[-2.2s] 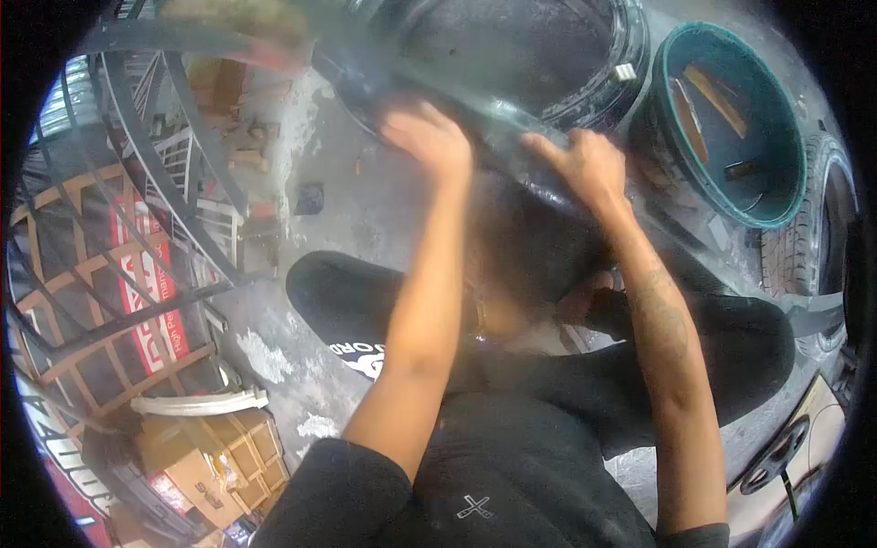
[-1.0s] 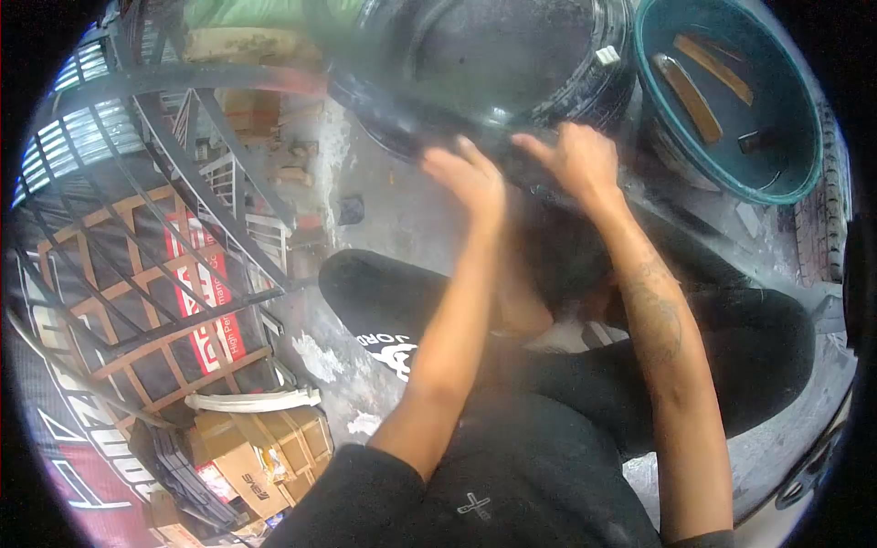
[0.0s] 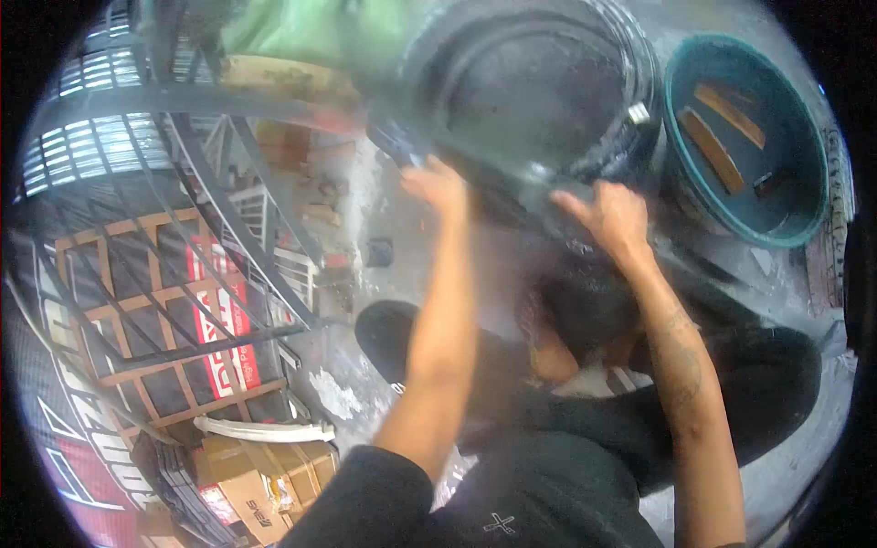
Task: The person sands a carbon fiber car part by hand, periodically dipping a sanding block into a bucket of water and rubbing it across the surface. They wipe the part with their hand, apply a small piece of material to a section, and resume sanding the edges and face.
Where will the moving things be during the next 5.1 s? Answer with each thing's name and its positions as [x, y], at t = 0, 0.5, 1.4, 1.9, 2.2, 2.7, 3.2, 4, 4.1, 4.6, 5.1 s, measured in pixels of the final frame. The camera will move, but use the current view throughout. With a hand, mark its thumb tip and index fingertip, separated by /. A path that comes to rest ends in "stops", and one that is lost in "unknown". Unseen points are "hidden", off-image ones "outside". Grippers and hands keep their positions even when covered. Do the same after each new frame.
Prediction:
long black carbon fiber bumper lip: [603, 251] [603, 241] [597, 236] [600, 238] [601, 238] [599, 239] [600, 240] [603, 244] [604, 245] [623, 244] [697, 298]
small black sanding block: hidden hidden hidden hidden hidden hidden hidden hidden hidden [509, 187] [590, 246]
left hand: [445, 162]/[427, 173] [449, 166]/[431, 175] [474, 188]/[462, 193] [469, 182]/[455, 181] [460, 175]/[445, 174] [471, 183]/[457, 185] [448, 171]/[435, 170] [507, 164]/[494, 158] [479, 151]/[466, 146] [525, 189]/[511, 174] [609, 252]/[597, 228]
right hand: [555, 198]/[601, 207] [554, 199]/[601, 209] [559, 196]/[603, 187] [557, 196]/[602, 205] [557, 196]/[603, 207] [555, 196]/[602, 206] [554, 196]/[601, 207] [556, 193]/[600, 208] [555, 195]/[599, 210] [556, 210]/[596, 214] [643, 265]/[689, 261]

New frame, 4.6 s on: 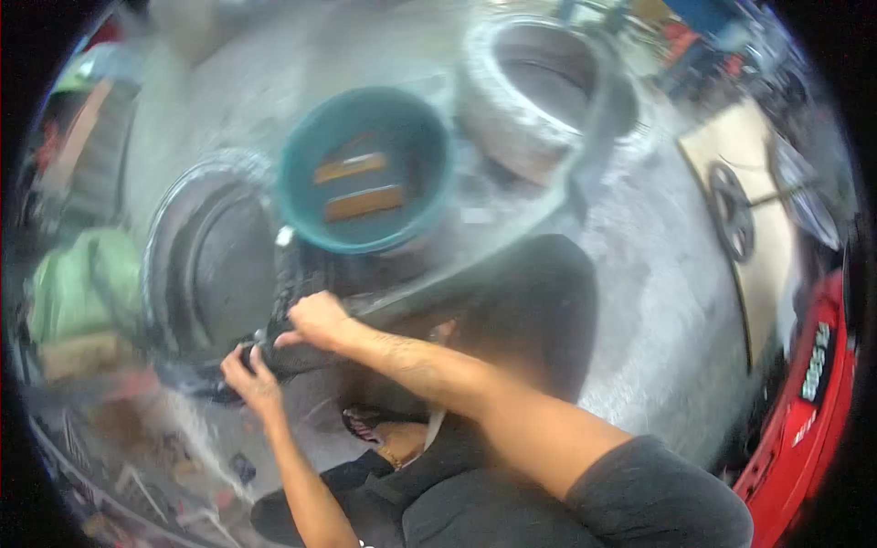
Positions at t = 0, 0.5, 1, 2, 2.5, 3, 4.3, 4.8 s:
long black carbon fiber bumper lip: [343, 326] [404, 310] [381, 305] [306, 344] [272, 366] [255, 380] [275, 382] [259, 390]
small black sanding block: [247, 356] [295, 355] [257, 365] [201, 351] [184, 360] [165, 393] stops
small white soap-like piece: [284, 236] [284, 236] [284, 236] [284, 236] [284, 236] [284, 236] [265, 260] hidden
left hand: [256, 350]/[242, 347] [308, 348]/[291, 341] [266, 360]/[250, 352] [203, 344]/[193, 339] [185, 352]/[176, 348] [163, 384]/[157, 382] stops
right hand: [279, 348]/[312, 324] [340, 333]/[381, 294] [385, 294]/[415, 258] [349, 220]/[366, 219] [257, 257]/[271, 273] [277, 407]/[242, 390] [268, 271]/[262, 266] [266, 358]/[264, 353]

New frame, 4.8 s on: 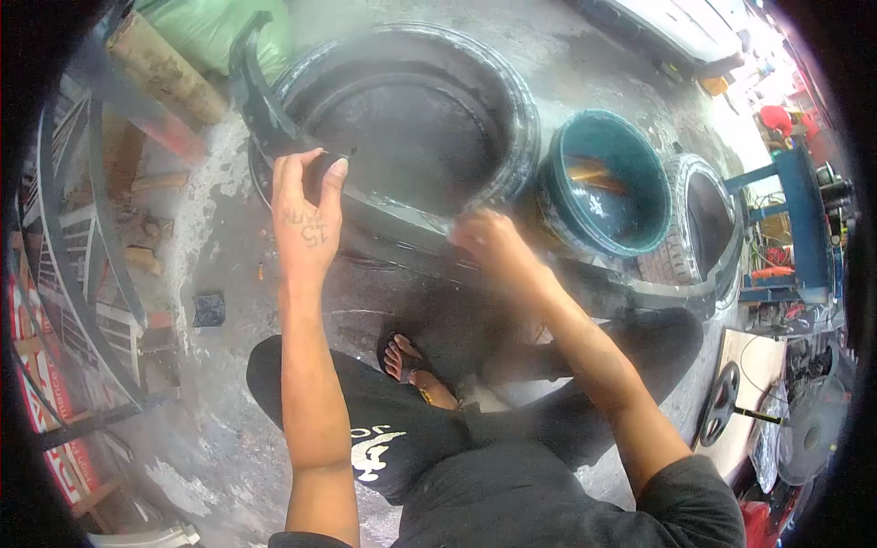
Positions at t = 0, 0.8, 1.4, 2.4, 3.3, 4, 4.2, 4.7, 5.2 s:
long black carbon fiber bumper lip: [496, 267] [481, 256] [538, 270] [531, 264] [520, 270] [525, 269] [528, 271] [531, 272] [524, 272]
small black sanding block: [321, 174] [287, 171] [279, 180] [269, 178] hidden hidden hidden hidden hidden
left hand: [342, 162]/[320, 154] [303, 160]/[284, 154] [296, 166]/[279, 162] [283, 165]/[270, 161] [368, 181]/[352, 168] [386, 179]/[376, 178] [425, 199]/[416, 196] [417, 196]/[406, 190] [417, 197]/[405, 190]
right hand: [453, 239]/[451, 233] [348, 191]/[348, 191] [540, 263]/[539, 259] [373, 186]/[373, 183] [463, 292]/[481, 221] [472, 288]/[483, 219] stops

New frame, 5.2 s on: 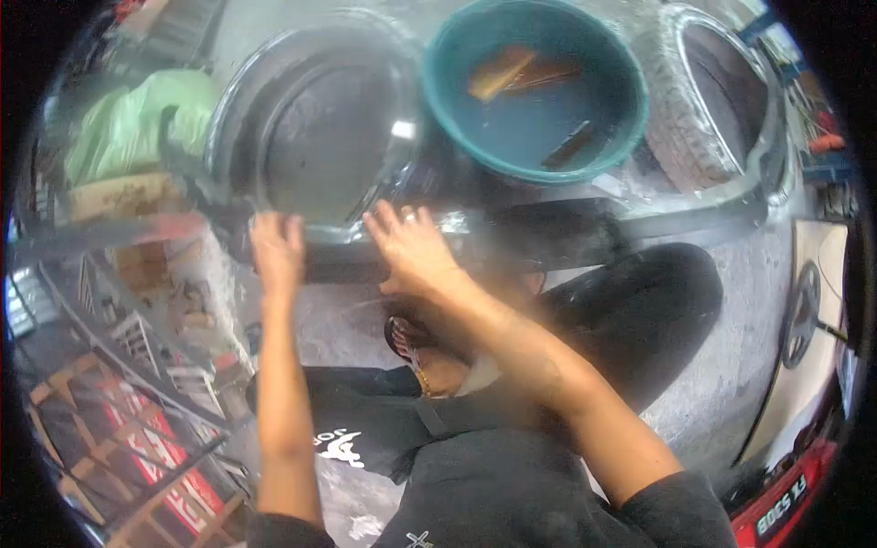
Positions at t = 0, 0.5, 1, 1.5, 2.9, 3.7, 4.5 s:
left hand: [306, 219]/[295, 219] [319, 218]/[304, 217] [290, 223]/[281, 224] [318, 223]/[304, 220] [254, 221]/[236, 230] [348, 220]/[336, 230] [404, 219]/[384, 222]
right hand: [393, 285]/[375, 216] [391, 284]/[370, 214] [392, 286]/[368, 216] [393, 280]/[367, 214] [434, 190]/[461, 212] stops

